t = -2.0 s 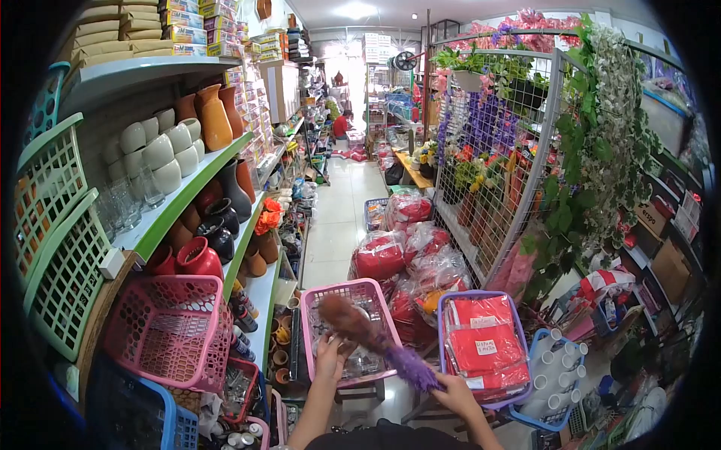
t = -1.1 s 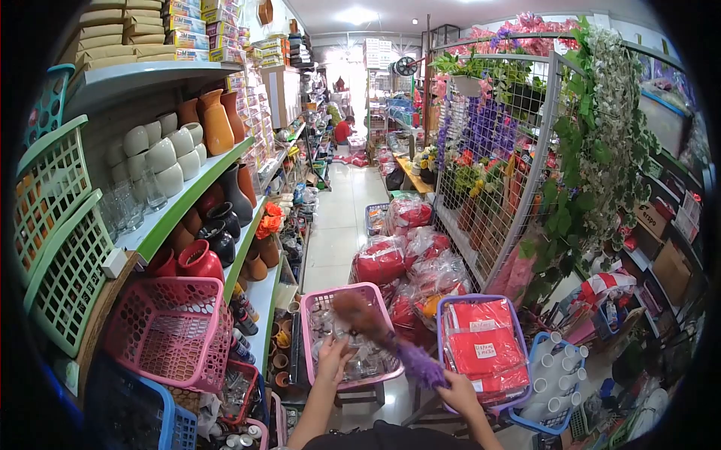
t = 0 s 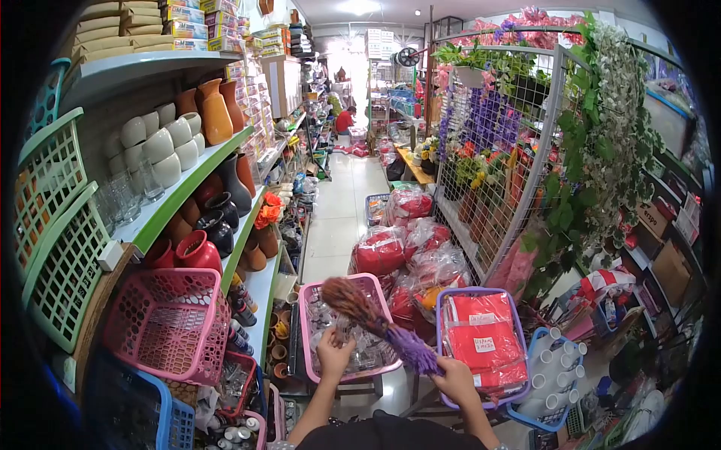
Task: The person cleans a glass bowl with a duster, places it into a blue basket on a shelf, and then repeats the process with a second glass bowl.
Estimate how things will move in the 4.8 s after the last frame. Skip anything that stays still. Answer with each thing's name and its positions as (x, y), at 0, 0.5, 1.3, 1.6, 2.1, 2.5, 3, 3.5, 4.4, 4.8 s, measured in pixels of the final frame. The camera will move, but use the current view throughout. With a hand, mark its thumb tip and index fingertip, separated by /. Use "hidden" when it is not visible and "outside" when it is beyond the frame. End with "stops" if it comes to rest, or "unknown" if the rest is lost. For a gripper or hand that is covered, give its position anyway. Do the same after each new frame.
brown and purple feather duster: (385, 328) (384, 328) (377, 334) (375, 327) (360, 321) (350, 298) (346, 310) (343, 308) (345, 327) (345, 327)
clear glass bowl: (340, 334) (337, 336) (324, 332) (333, 330) (330, 327) (319, 309) (317, 311) (318, 330) (214, 437) outside
left hand: (354, 338)/(344, 330) (351, 340)/(337, 330) (312, 330)/(321, 323) (320, 324)/(331, 315) (313, 317)/(328, 310) (308, 306)/(316, 303) (310, 315)/(315, 313) (312, 335)/(312, 331) outside/(209, 442) unknown
right hand: (429, 374)/(431, 360) (428, 377)/(429, 364) (428, 377)/(426, 366) (425, 370)/(425, 359) (405, 355)/(406, 344) (383, 335)/(387, 329) (369, 339)/(372, 316) (362, 332)/(364, 313) (222, 430)/(206, 415) (127, 442)/(125, 432)

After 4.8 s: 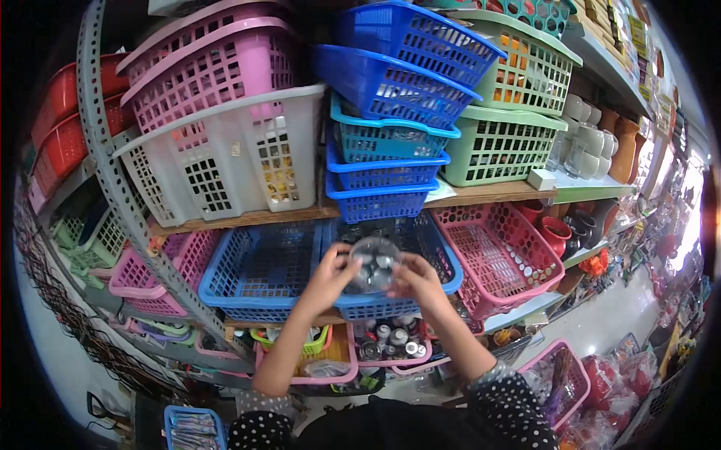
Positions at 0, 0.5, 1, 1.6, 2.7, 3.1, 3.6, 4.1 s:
brown and purple feather duster: (558, 388) (558, 388) (558, 388) (558, 388) (570, 385) (567, 388) (587, 396) (594, 397)
clear glass bowl: hidden hidden hidden hidden (536, 377) (536, 377) (536, 377) (559, 378)
left hand: (360, 264)/(353, 251) (341, 209)/(341, 197) (341, 229)/(344, 215) (391, 302)/(390, 288) (544, 392)/(544, 388) (530, 395)/(541, 376) (529, 397)/(537, 378) (553, 387)/(554, 367)
right hand: (396, 267)/(396, 258) (348, 183)/(349, 182) (388, 249)/(389, 238) (410, 301)/(407, 287) (547, 418)/(562, 417) (546, 421)/(558, 422) (557, 431)/(560, 432) (560, 432)/(565, 435)

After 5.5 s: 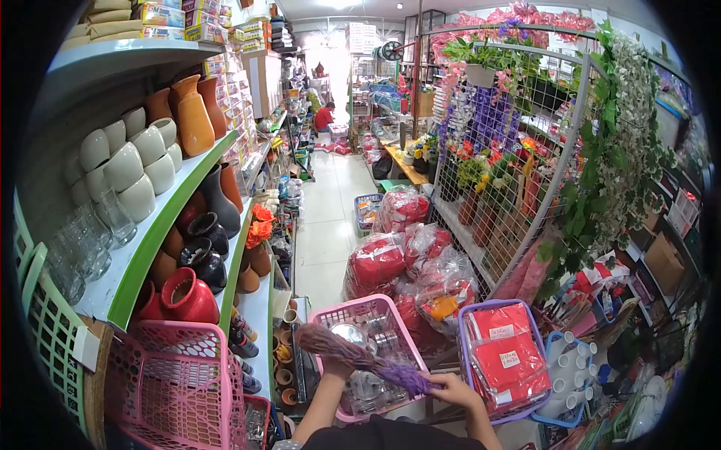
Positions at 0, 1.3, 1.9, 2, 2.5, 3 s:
brown and purple feather duster: (372, 362) (360, 282) (390, 285) (378, 299) (363, 345) (381, 316)
clear glass bowl: (345, 340) (353, 337) (365, 327) (359, 323) (351, 322) (344, 320)
left hand: (325, 334)/(344, 324) (332, 330)/(360, 325) (346, 338)/(354, 328) (341, 336)/(348, 325) (334, 335)/(338, 324) (333, 331)/(331, 318)
right hand: (428, 389)/(423, 371) (374, 345)/(381, 329) (399, 333)/(403, 327) (405, 344)/(410, 334) (418, 376)/(414, 363) (410, 372)/(411, 358)

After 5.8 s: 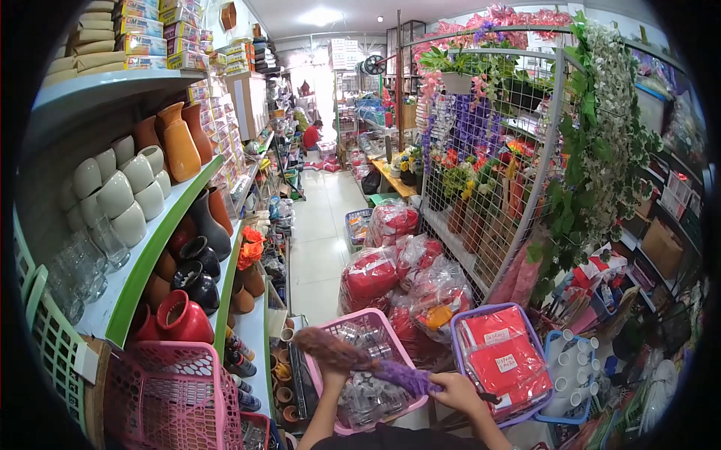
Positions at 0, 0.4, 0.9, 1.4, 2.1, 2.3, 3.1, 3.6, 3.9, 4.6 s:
brown and purple feather duster: (372, 365) (396, 348) (410, 378) (410, 403) (411, 385) (409, 382) (407, 361) (400, 341) (377, 357) (354, 357)
clear glass bowl: (337, 353) (349, 357) (357, 380) (370, 396) (382, 402) (383, 397) (389, 386) (362, 355) (346, 355) (329, 376)
left hand: (345, 354)/(339, 345) (362, 362)/(349, 354) (371, 388)/(357, 382) (354, 391)/(366, 378) (361, 397)/(379, 386) (360, 394)/(377, 385) (371, 380)/(390, 372) (365, 368)/(357, 355) (356, 366)/(344, 350) (330, 384)/(323, 373)
right hand: (429, 389)/(428, 376) (442, 394)/(441, 380) (459, 411)/(456, 398) (465, 428)/(461, 414) (455, 420)/(455, 410) (454, 418)/(454, 407) (449, 404)/(448, 392) (443, 385)/(441, 370) (432, 391)/(429, 376) (383, 384)/(384, 366)

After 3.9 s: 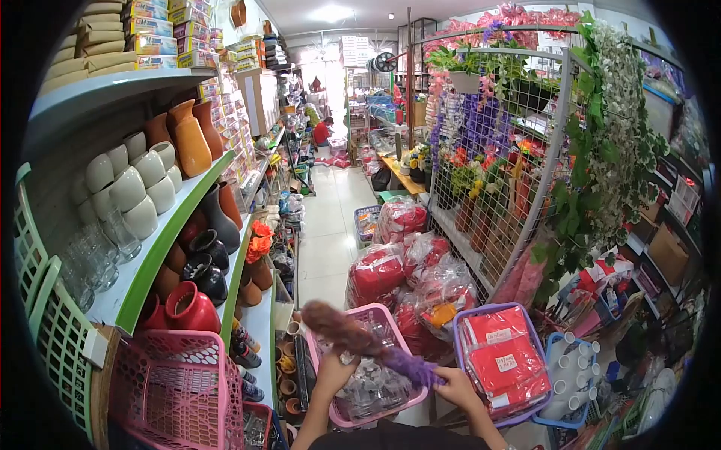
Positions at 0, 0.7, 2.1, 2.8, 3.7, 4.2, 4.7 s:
brown and purple feather duster: (377, 350) (357, 351) (364, 369) (364, 369) (364, 369) (364, 369) (354, 357)
clear glass bowl: (348, 348) (330, 367) outside hidden hidden hidden hidden
left hand: (357, 359)/(346, 343) (331, 375)/(325, 364) outside unknown
right hand: (429, 386)/(428, 372) (384, 378)/(385, 360) outside unknown

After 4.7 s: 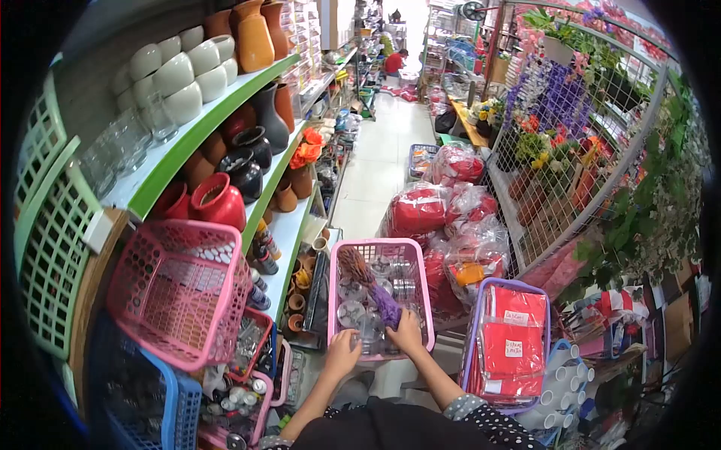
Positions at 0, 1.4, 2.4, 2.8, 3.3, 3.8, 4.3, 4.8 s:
brown and purple feather duster: (373, 289) (384, 294) (378, 293) (417, 268) (426, 250) (427, 238) (372, 300) (388, 284)
clear glass bowl: hidden (358, 286) (365, 273) (362, 278) (380, 291) (383, 298) (356, 274) (354, 275)
left hand: (360, 343)/(356, 333) (360, 277)/(360, 268) (352, 278)/(355, 268) (352, 285)/(353, 272) (370, 312)/(380, 288) (363, 299)/(375, 293) (344, 281)/(350, 275) (345, 282)/(348, 270)
right hand: (388, 328)/(403, 309) (422, 339)/(425, 323) (418, 337)/(421, 320) (426, 315)/(436, 302) (405, 281)/(403, 279) (403, 296)/(412, 285) (420, 338)/(421, 309) (421, 335)/(424, 306)

